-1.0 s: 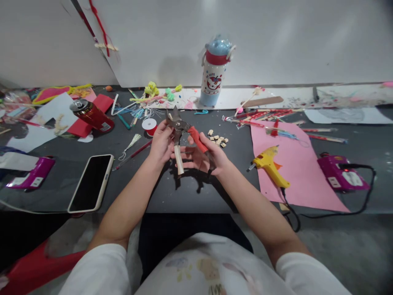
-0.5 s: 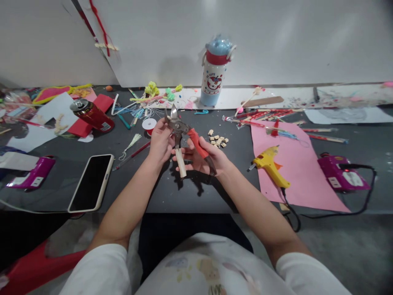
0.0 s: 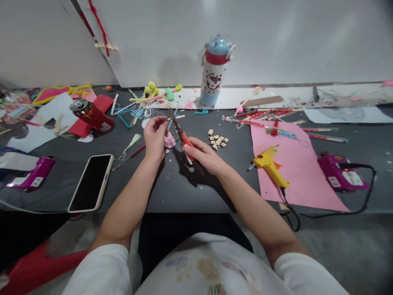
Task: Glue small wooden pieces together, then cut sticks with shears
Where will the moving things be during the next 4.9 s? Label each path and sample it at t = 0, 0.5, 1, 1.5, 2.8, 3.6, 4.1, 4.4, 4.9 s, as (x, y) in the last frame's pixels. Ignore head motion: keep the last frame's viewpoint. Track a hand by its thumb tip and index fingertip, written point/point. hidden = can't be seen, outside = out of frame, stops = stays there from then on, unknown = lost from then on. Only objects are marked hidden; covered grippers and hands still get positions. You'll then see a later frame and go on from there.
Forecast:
left hand: (169, 123)/(166, 119) (167, 121)/(167, 120) (169, 119)/(169, 120) (169, 119)/(168, 120) (175, 124)/(173, 122) (171, 123)/(169, 119) stops

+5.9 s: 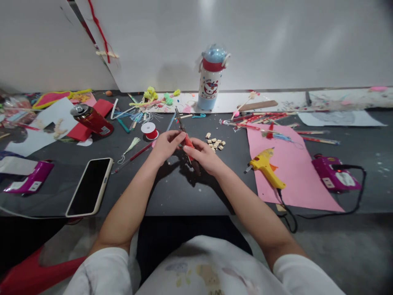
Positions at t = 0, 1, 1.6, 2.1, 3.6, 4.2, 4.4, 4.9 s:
red-handled metal shears: (185, 134) (182, 134) (183, 134) (183, 132) (187, 129) (179, 137) (176, 139) (175, 138)
left hand: (187, 132)/(185, 137) (187, 134)/(184, 133) (192, 140)/(185, 135) (190, 135)/(185, 132) (163, 120)/(163, 118) (172, 127)/(166, 120) (166, 125)/(162, 121) (163, 126)/(164, 121)
right hand: (183, 147)/(182, 148) (179, 157)/(182, 147) (181, 155)/(184, 150) (182, 152)/(185, 144) (197, 143)/(183, 148) (201, 153)/(177, 160) (199, 157)/(177, 164) (197, 149)/(186, 157)

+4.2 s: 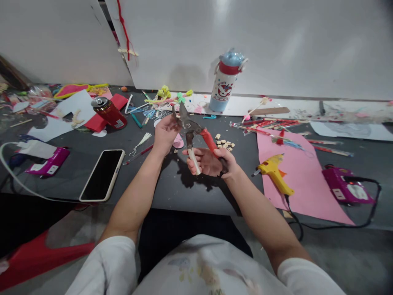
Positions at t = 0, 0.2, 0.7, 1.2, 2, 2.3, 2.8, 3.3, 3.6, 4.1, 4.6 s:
red-handled metal shears: (193, 134) (190, 136) (190, 134) (192, 135) (202, 128) (201, 126) (200, 128) (200, 128) (195, 131) (191, 135) (203, 127)
left hand: (186, 124)/(181, 117) (181, 121)/(176, 118) (177, 123)/(179, 118) (182, 124)/(180, 118) (203, 145)/(197, 144) (202, 144)/(196, 141) (203, 144)/(197, 141) (193, 136)/(192, 134) (177, 121)/(175, 117) (174, 119)/(174, 120) (174, 120)/(171, 118)
right hand: (214, 151)/(189, 156) (212, 155)/(188, 160) (210, 147)/(197, 153) (210, 147)/(203, 161) (203, 143)/(201, 150) (202, 139)/(200, 144) (201, 141)/(197, 142) (201, 142)/(200, 143) (195, 149)/(194, 147) (192, 153)/(191, 151) (200, 143)/(199, 142)

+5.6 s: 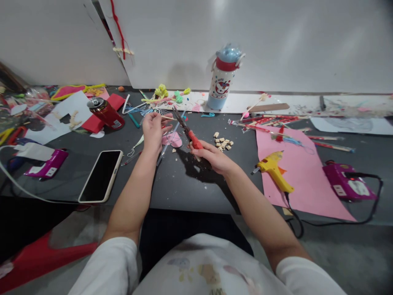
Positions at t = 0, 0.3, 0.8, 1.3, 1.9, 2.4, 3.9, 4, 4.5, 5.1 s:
thin wooden stick: (165, 117) (163, 117) (166, 123) (169, 119) (172, 119) (173, 119) (172, 119) (172, 119) (173, 119) (182, 112)
left hand: (159, 112)/(158, 115) (166, 112)/(166, 117) (165, 125)/(167, 118) (169, 118)/(166, 118) (174, 119)/(168, 119) (174, 120)/(169, 119) (176, 116)/(169, 117) (176, 116)/(169, 117) (176, 116)/(167, 116) (202, 139)/(200, 136)

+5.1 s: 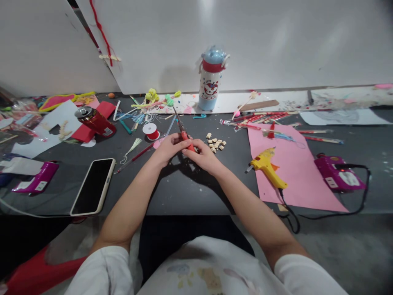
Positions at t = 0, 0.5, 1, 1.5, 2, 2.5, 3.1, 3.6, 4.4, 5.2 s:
red-handled metal shears: (183, 133) (181, 133) (182, 133) (183, 132) (177, 139) (175, 142) (174, 142) (185, 133) (184, 133) (177, 141)
thin wooden stick: (171, 116) (167, 112) (169, 111) (170, 112) (161, 119) (161, 121) (161, 121) (174, 115) (172, 114) (163, 119)
left hand: (193, 142)/(191, 139) (192, 144)/(188, 134) (192, 144)/(187, 134) (193, 143)/(188, 136) (164, 122)/(160, 117) (158, 122)/(161, 122) (160, 122)/(161, 124) (193, 140)/(192, 139) (195, 144)/(192, 140) (163, 124)/(162, 120)
right hand: (182, 151)/(182, 148) (179, 155)/(186, 143) (180, 154)/(182, 149) (180, 154)/(183, 150) (178, 160)/(183, 154) (175, 163)/(181, 157) (176, 162)/(182, 159) (181, 151)/(183, 151) (180, 152)/(183, 151) (177, 160)/(183, 154)

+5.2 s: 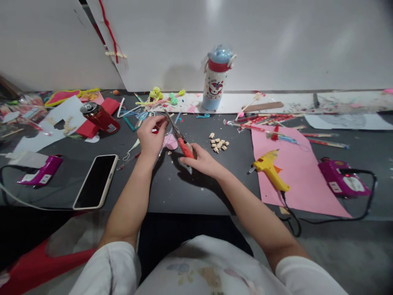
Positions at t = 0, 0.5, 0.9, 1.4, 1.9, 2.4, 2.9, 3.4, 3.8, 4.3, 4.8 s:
red-handled metal shears: (180, 139) (179, 141) (179, 140) (185, 133) (186, 133) (188, 132) (179, 140) (179, 140) (179, 140) (187, 132) (186, 133)
thin wooden stick: (167, 117) (166, 119) (166, 119) (174, 113) (174, 113) (177, 112) (167, 118) (167, 119) (167, 118) (176, 112) (174, 112)
left hand: (167, 122)/(166, 118) (162, 122)/(166, 122) (168, 119)/(166, 119) (196, 146)/(195, 138) (196, 146)/(194, 139) (187, 131)/(187, 131) (163, 122)/(165, 121) (165, 122)/(166, 123) (166, 120)/(166, 120) (198, 147)/(196, 138) (197, 148)/(195, 140)
right hand: (179, 158)/(185, 152) (178, 161)/(185, 154) (178, 158)/(187, 156) (183, 152)/(183, 144) (182, 153)/(183, 143) (182, 151)/(188, 148) (179, 160)/(184, 154) (178, 161)/(185, 154) (178, 158)/(186, 156) (183, 152)/(184, 145) (182, 153)/(183, 142)

